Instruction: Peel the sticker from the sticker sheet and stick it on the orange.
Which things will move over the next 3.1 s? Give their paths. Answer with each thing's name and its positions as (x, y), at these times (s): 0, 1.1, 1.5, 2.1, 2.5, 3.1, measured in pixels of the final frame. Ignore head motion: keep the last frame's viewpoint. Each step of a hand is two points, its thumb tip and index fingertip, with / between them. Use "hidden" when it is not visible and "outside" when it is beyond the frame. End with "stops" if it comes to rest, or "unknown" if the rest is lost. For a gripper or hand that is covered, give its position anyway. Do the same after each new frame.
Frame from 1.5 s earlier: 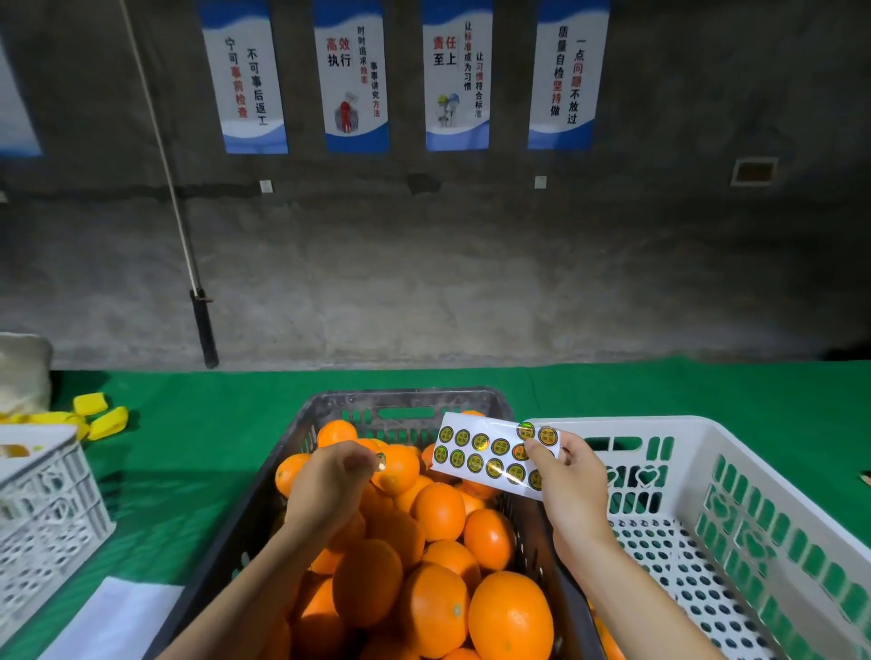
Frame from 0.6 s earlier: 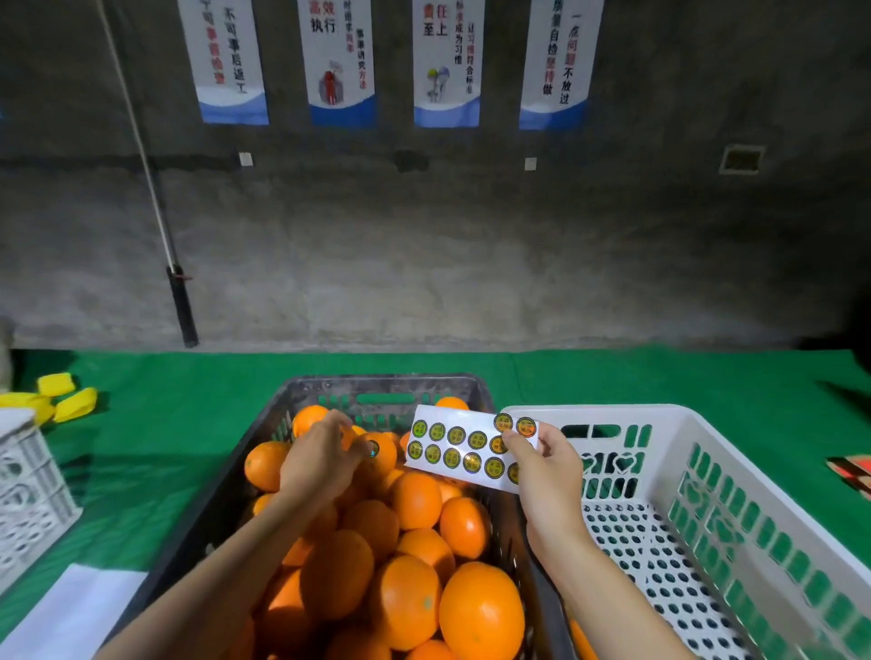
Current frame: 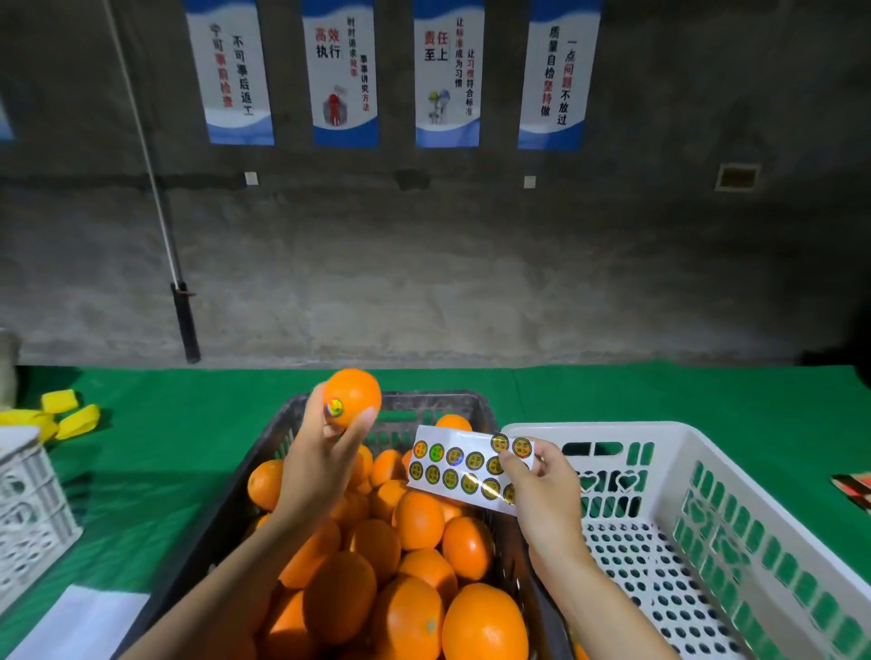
white sticker sheet: (468, 467) (419, 560) (408, 502) (409, 492) (410, 504) (413, 515)
orange: (352, 396) (456, 479) (580, 459) (585, 590) (575, 563) (575, 563)
round holographic sticker: (335, 407) (431, 467) (546, 427) hidden hidden hidden
round holographic sticker: (521, 448) (461, 448) (435, 448) (442, 441) (446, 458) (456, 489)
left hand: (373, 413)/(356, 392) (443, 487)/(416, 430) (406, 446)/(393, 461) (397, 466)/(402, 460) (386, 471)/(397, 455) (389, 477)/(396, 482)
right hand: (504, 456)/(505, 445) (412, 475)/(438, 421) (532, 428)/(559, 409) (574, 599)/(571, 551) (555, 487)/(548, 483) (447, 491)/(444, 447)

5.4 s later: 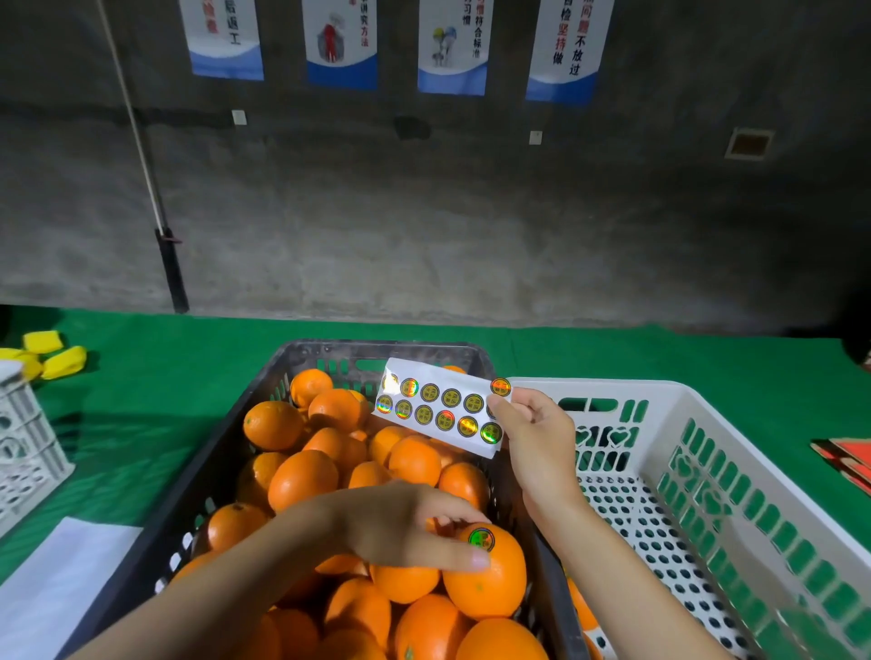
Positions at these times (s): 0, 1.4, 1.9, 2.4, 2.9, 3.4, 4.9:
white sticker sheet: (440, 407) (416, 491) (403, 459) (398, 457) (398, 454) (396, 449) (364, 402)
orange: hidden (442, 403) (581, 399) (572, 459) (565, 505) (563, 525) (563, 525)
round holographic sticker: hidden (451, 410) (595, 388) hidden hidden hidden hidden
round holographic sticker: (501, 388) hidden (445, 413) (436, 411) (436, 410) (434, 407) (418, 504)
right hand: (492, 400)/(488, 398) (433, 406)/(445, 357) (616, 374)/(585, 388) (542, 484)/(556, 487) (555, 494)/(583, 506) (534, 393)/(524, 380) (416, 490)/(408, 488)

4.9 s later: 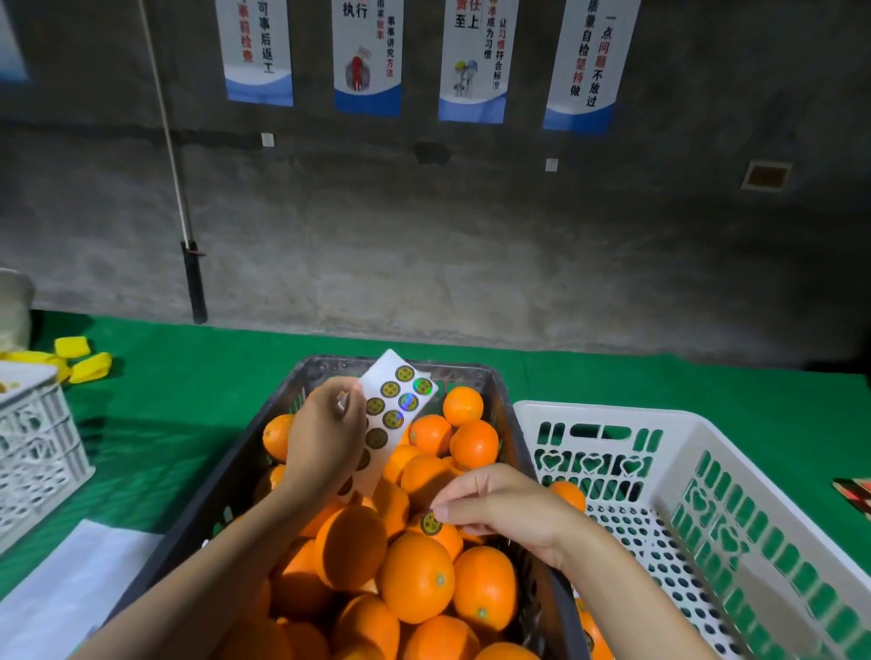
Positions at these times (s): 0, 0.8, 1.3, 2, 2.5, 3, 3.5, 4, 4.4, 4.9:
white sticker sheet: (381, 419) (383, 416) (383, 418) (383, 418) (384, 418) (379, 410) (388, 408) (410, 429) (408, 430) (421, 431)
orange: (415, 578) (415, 578) (415, 578) (415, 578) (415, 578) (414, 561) (570, 432) (561, 535) (561, 529) (573, 525)
round holographic sticker: (431, 523) (421, 546) (420, 549) (420, 549) (420, 549) (416, 534) (583, 430) hidden hidden hidden
left hand: (354, 388)/(371, 404) (362, 403)/(369, 387) (362, 404)/(367, 390) (361, 404)/(368, 389) (361, 405)/(367, 388) (354, 400)/(364, 384) (361, 392)/(379, 407) (389, 401)/(382, 439) (385, 403)/(386, 439) (394, 401)/(414, 425)
right hand: (429, 509)/(422, 506) (416, 538)/(410, 505) (403, 534)/(403, 530) (403, 520)/(427, 545) (411, 511)/(431, 550) (409, 608)/(424, 538) (547, 450)/(588, 416) (554, 489)/(557, 476) (558, 499)/(564, 491) (514, 404)/(512, 398)

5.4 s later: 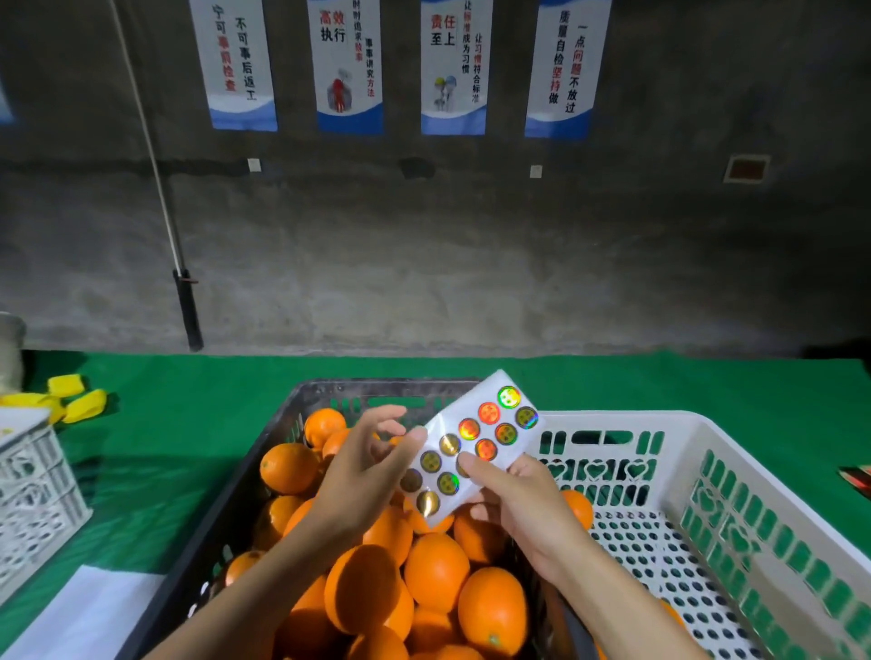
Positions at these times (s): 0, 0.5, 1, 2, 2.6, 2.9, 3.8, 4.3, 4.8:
white sticker sheet: (465, 445) (467, 473) (429, 424) (448, 468) (448, 468) (439, 468) (452, 476) (453, 485) (461, 504)
round holographic sticker: hidden hidden hidden (399, 418) (425, 431) (438, 438) (446, 439) stops
left hand: (421, 434)/(411, 409) (425, 457)/(424, 430) (392, 424)/(393, 416) (409, 421)/(422, 429) (434, 441)/(417, 469) (439, 450)/(422, 465) (436, 443)/(457, 441) stops
right hand: (459, 459)/(451, 455) (521, 414)/(537, 385) (485, 459)/(503, 410) (483, 451)/(474, 449) (455, 454)/(457, 420) (445, 461)/(446, 423) (457, 448)/(452, 426) (460, 447)/(451, 443) (464, 443)/(458, 446)

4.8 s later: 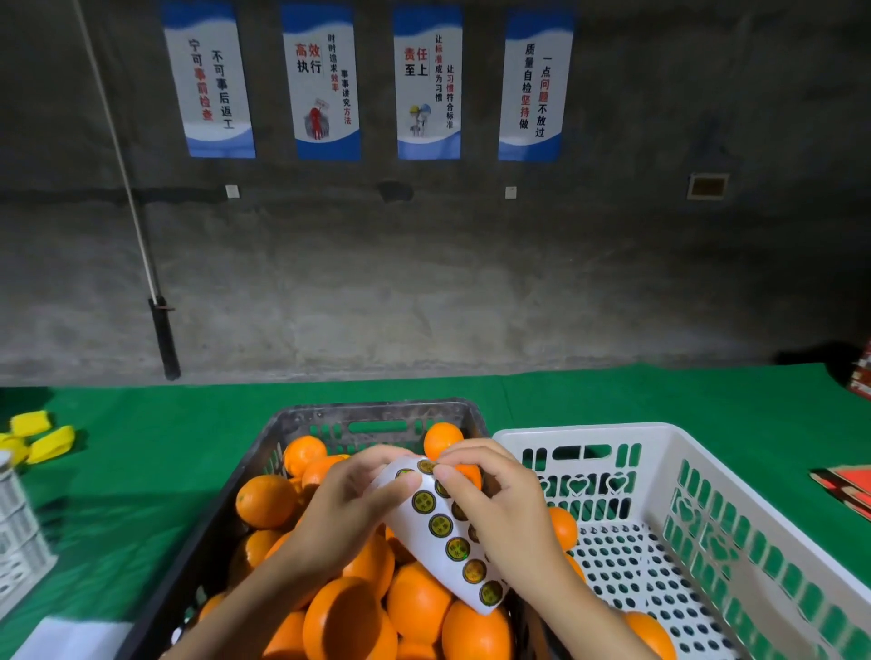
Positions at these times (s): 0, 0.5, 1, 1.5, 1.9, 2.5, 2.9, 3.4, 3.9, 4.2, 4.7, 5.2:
white sticker sheet: (438, 531) (445, 547) (448, 556) (379, 460) (386, 473) (386, 478) (388, 483) (389, 484) (389, 478) (372, 452) (387, 467) (394, 474)
orange: (476, 631) (476, 631) (476, 631) (476, 631) (476, 631) (476, 631) (476, 631) (467, 654) (467, 649) (445, 535) (567, 551) (582, 556)
round holographic sticker: (427, 467) (425, 475) (425, 473) (470, 568) (478, 622) (479, 623) hidden hidden hidden hidden hidden hidden
left hand: (415, 473)/(433, 464) (418, 481)/(431, 463) (410, 471)/(435, 466) (319, 446)/(325, 429) (327, 449)/(332, 431) (333, 454)/(338, 434) (336, 456)/(339, 436) (337, 454)/(340, 436) (334, 455)/(340, 435) (312, 443)/(318, 426) (329, 450)/(331, 430) (338, 449)/(341, 433)
right hand: (440, 468)/(433, 471) (435, 471)/(428, 475) (437, 476)/(427, 480) (468, 557)/(468, 569) (471, 601)/(474, 611) (462, 612)/(457, 582) (459, 633)/(454, 588) (428, 651)/(495, 620) (428, 656)/(485, 619) (421, 538)/(434, 511) (568, 503)/(576, 518) (590, 537)/(586, 542)

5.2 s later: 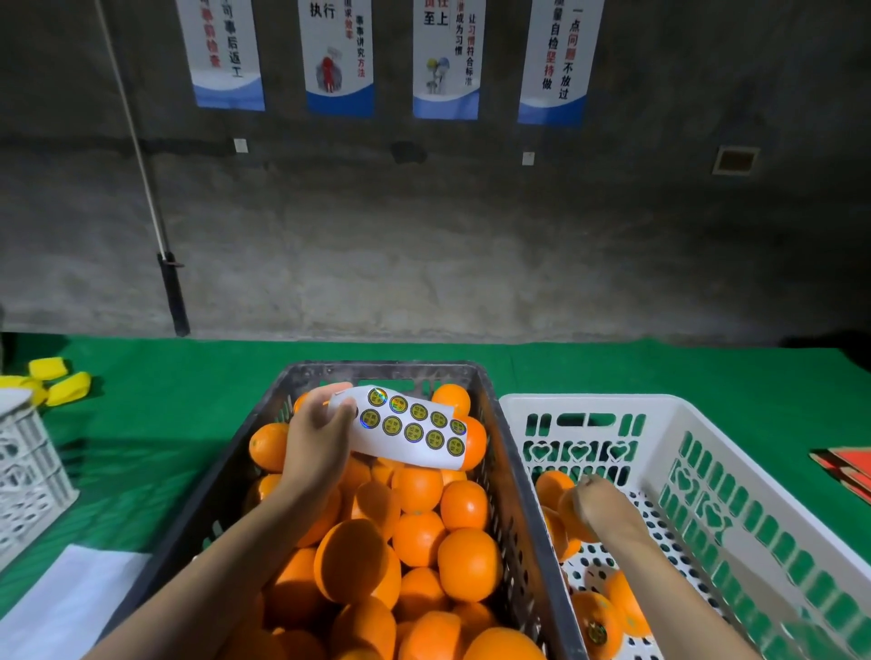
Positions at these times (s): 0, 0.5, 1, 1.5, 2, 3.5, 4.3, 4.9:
white sticker sheet: (403, 426) (417, 428) (420, 425) (430, 464) (444, 474) (474, 434) (467, 446) (454, 459)
orange: (581, 513) (588, 539) (596, 533) stops
orange: (376, 506) (376, 506) (376, 506) (376, 506) (376, 506) (376, 506) (376, 512) (351, 372)
round holographic sticker: hidden hidden hidden hidden (400, 417) (386, 496) (399, 503) (325, 365)
left hand: (349, 400)/(352, 385) (361, 398)/(367, 383) (364, 392)/(370, 391) (400, 406)/(406, 414) (411, 418)/(413, 393) (387, 470)/(388, 482) (404, 487)/(352, 506) (323, 357)/(353, 379)
right hand: (588, 498)/(584, 503) (579, 498)/(602, 542) (491, 376)/(486, 358) (426, 443)/(432, 402) (437, 432)/(428, 433) (497, 409)/(480, 425) (487, 412)/(469, 423) (475, 420)/(465, 422)

